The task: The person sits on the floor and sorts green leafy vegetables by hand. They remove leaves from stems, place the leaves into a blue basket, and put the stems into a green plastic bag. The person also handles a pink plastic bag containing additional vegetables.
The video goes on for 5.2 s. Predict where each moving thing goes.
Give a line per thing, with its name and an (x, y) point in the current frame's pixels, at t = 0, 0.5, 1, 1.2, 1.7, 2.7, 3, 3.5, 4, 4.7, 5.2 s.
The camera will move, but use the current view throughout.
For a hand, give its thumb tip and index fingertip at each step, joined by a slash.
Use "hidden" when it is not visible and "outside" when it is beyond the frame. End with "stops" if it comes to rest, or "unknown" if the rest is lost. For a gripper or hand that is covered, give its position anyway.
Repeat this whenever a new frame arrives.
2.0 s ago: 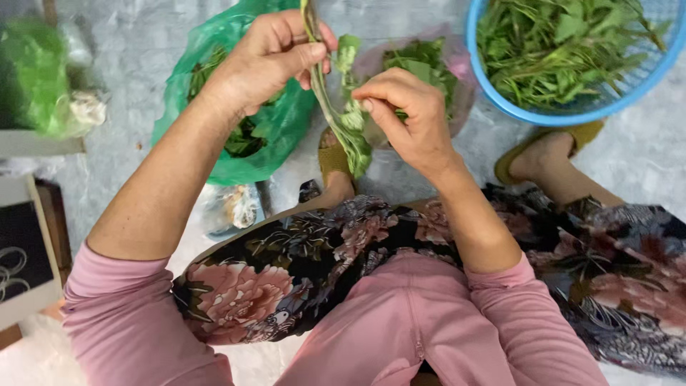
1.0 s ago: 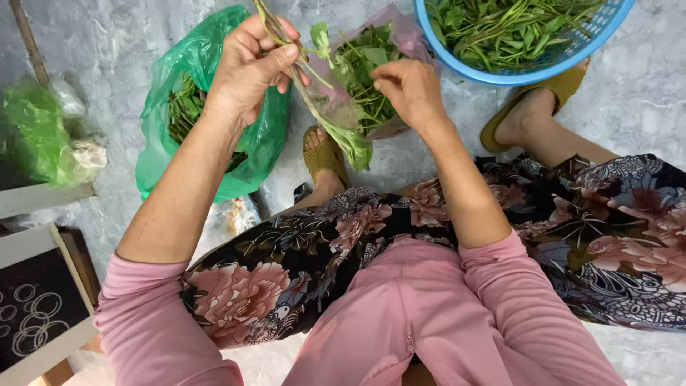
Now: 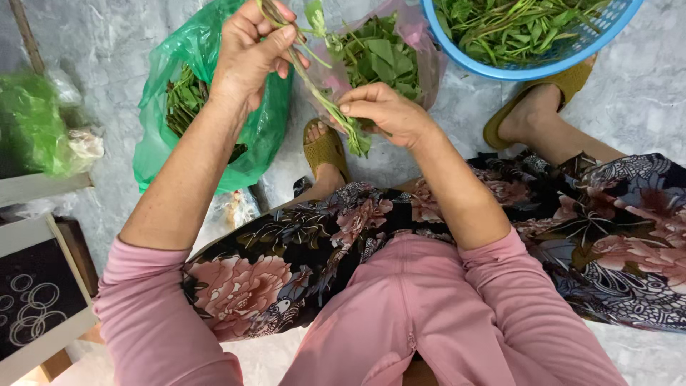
long leafy green stem: (307, 78) (323, 60) (315, 54) (322, 47) (330, 44) hidden hidden hidden hidden hidden hidden
left hand: (293, 30)/(291, 21) (313, 41)/(304, 29) (290, 12)/(281, 17) (310, 18)/(306, 31) (328, 29)/(317, 46) (328, 112)/(327, 109) (347, 74)/(349, 69) (237, 144)/(217, 123) (193, 105)/(194, 104) (221, 88)/(213, 82) (183, 98)/(176, 97)
right hand: (343, 107)/(333, 111) (364, 68)/(356, 73) (378, 59)/(371, 52) (348, 51)/(340, 45) (342, 46)/(345, 46) unknown

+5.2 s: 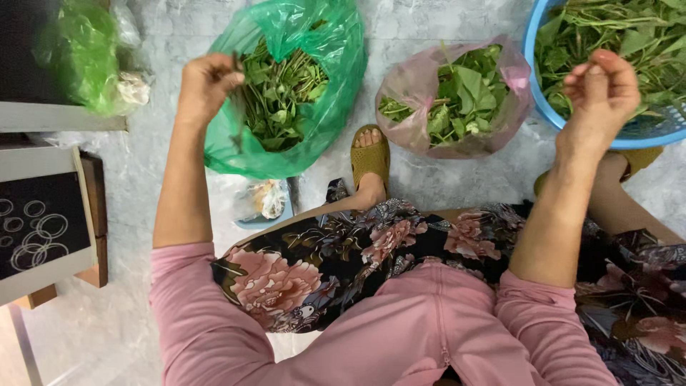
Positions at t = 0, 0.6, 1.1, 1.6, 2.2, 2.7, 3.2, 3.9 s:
dark stem with pale leaves: (238, 99) (241, 104) (257, 96) (385, 123) (405, 127) (438, 127) hidden hidden
left hand: (243, 76)/(236, 74) (215, 47)/(217, 55) (216, 48)/(221, 50) (381, 60)/(383, 65) (401, 88)/(400, 91) (414, 66)/(418, 67) (436, 125)/(443, 111) (248, 68)/(247, 72)
right hand: (595, 65)/(597, 60) (487, 84)/(483, 73) (456, 92)/(451, 81) (391, 127)/(372, 121) (406, 115)/(404, 116) (449, 79)/(438, 82) (659, 47)/(672, 45) (594, 75)/(605, 62)

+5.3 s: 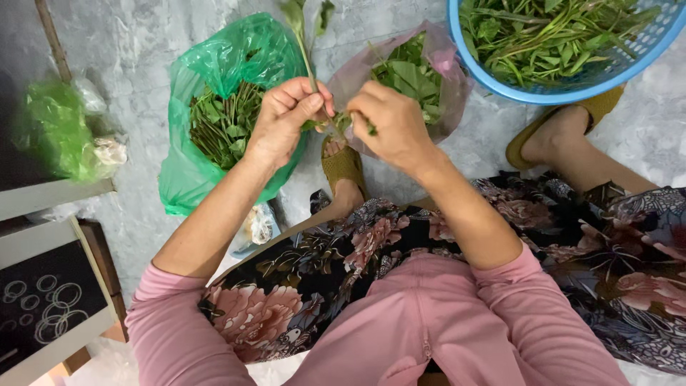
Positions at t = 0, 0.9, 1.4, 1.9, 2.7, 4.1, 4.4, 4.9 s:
brownish stem with leafy tip: (312, 75) (312, 80) (299, 66) (466, 10) hidden hidden hidden hidden
thin leafy vegetable stem: hidden hidden hidden hidden hidden (244, 118) (339, 140) (349, 122)
left hand: (320, 96)/(327, 98) (327, 98)/(335, 98) (329, 89)/(334, 89) (430, 66)/(429, 61) (253, 93)/(253, 96) (201, 65)/(204, 66) (309, 60)/(318, 61) (322, 52)/(329, 53)
right hand: (353, 114)/(353, 109) (368, 106)/(359, 105) (381, 92)/(371, 99) (373, 124)/(380, 96) (400, 101)/(397, 84) (393, 96)/(390, 89) (348, 130)/(334, 125) (361, 127)/(348, 130)

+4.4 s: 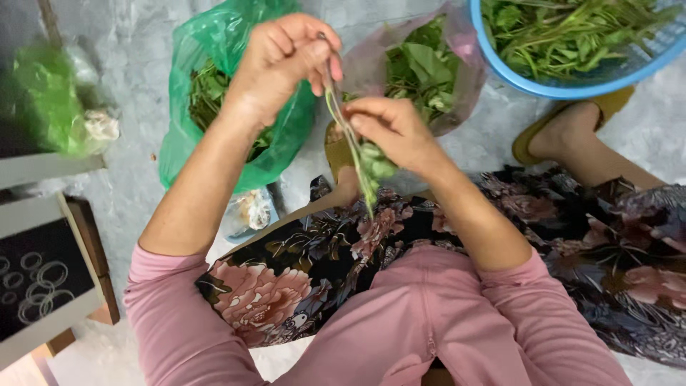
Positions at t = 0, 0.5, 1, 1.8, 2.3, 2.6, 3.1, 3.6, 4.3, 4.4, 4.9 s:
thin leafy vegetable stem: (348, 131) (359, 113) (368, 129) (367, 103) (416, 126) (500, 59) hidden hidden hidden hidden hidden
left hand: (323, 44)/(332, 46) (336, 37)/(344, 39) (354, 58)/(364, 56) (336, 45)/(344, 43) (349, 43)/(357, 39) (400, 97)/(415, 76) (258, 121)/(232, 121) (208, 120)/(206, 128) (230, 92)/(227, 95) (223, 98)/(221, 101) (248, 103)/(240, 99)
right hand: (357, 120)/(343, 115) (371, 118)/(357, 122) (370, 116)/(351, 123) (398, 85)/(393, 77) (405, 72)/(392, 72) (542, 23)/(526, 34) (646, 28)/(654, 35) (590, 47)/(590, 43) (551, 42)/(555, 23) (550, 36)/(552, 22) (526, 42)/(521, 28)

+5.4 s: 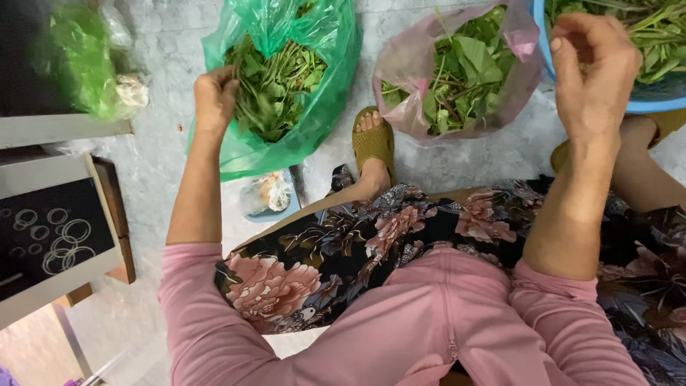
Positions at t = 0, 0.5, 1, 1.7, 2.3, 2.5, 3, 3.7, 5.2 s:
forked green vegetable sprig: (249, 94) (355, 95) (392, 112) (384, 117) (375, 140) (378, 141) (380, 155) hidden hidden
left hand: (235, 85)/(237, 74) (350, 81)/(355, 80) (390, 109)/(390, 107) (383, 99)/(389, 96) (381, 114)/(387, 112) (381, 118)/(386, 115) (391, 120)/(395, 117) (407, 41)/(406, 41) (402, 49)/(391, 45)
right hand: (565, 49)/(562, 30) (411, 101)/(403, 91) (402, 101)/(406, 98) (394, 128)/(382, 136) (439, 86)/(438, 60) (417, 97)/(414, 83) (450, 69)/(442, 63) (449, 87)/(449, 84) (413, 89)/(409, 75)

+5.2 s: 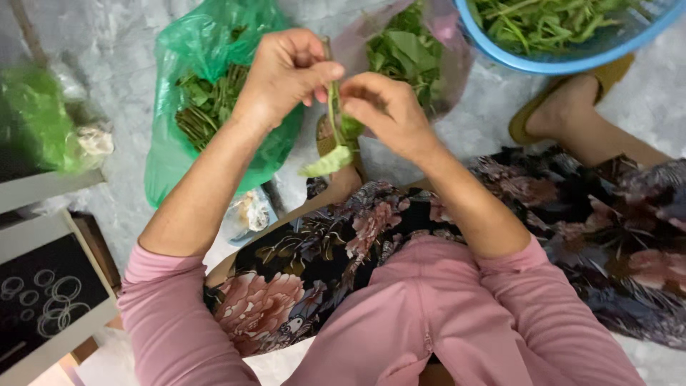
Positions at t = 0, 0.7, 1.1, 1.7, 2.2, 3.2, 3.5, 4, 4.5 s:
short green stem with broad leaf: (332, 107) (357, 101) (350, 91) (341, 104) (319, 104) hidden hidden hidden hidden
left hand: (335, 68)/(323, 67) (364, 57)/(347, 65) (350, 45)/(334, 54) (346, 53)/(348, 64) (358, 72)/(362, 80) (336, 45)/(337, 47) (235, 102)/(229, 101) (243, 98)/(233, 87) (207, 88)/(203, 84)
right hand: (351, 104)/(345, 91) (369, 101)/(373, 98) (363, 106)/(362, 109) (395, 67)/(392, 54) (373, 71)/(368, 57) (404, 90)/(401, 71) (403, 82)/(401, 65) (393, 86)/(389, 68) (392, 87)/(388, 67)

